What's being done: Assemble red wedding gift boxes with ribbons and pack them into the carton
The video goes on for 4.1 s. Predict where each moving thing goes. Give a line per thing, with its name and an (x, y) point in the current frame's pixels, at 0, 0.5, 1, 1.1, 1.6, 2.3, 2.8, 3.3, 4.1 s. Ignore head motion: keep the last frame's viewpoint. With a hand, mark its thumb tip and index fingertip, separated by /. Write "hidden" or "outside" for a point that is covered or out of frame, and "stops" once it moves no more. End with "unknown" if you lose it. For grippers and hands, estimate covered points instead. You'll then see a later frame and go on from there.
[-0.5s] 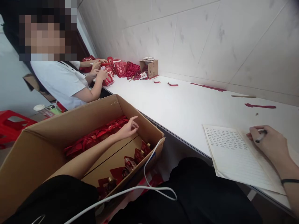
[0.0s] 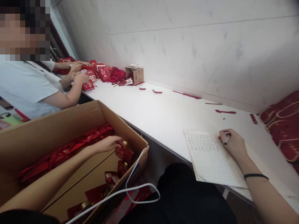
red gift box with gold loop handle: (124, 152) (179, 100) (199, 121) (197, 123) (193, 131) stops
white and black pen: (227, 139) (232, 136) (224, 132) (216, 126) (213, 133) (212, 138) (210, 136) (210, 136) (208, 134)
left hand: (123, 144)/(122, 144) (175, 83)/(171, 88) (199, 111)/(196, 113) (196, 110)/(193, 112) (200, 114)/(196, 116) (203, 116)/(206, 114) (197, 118)/(206, 113) stops
right hand: (221, 133)/(221, 133) (224, 125)/(223, 128) (217, 118)/(218, 117) (211, 113)/(212, 113) (209, 117)/(209, 116) (208, 121)/(211, 121) stops

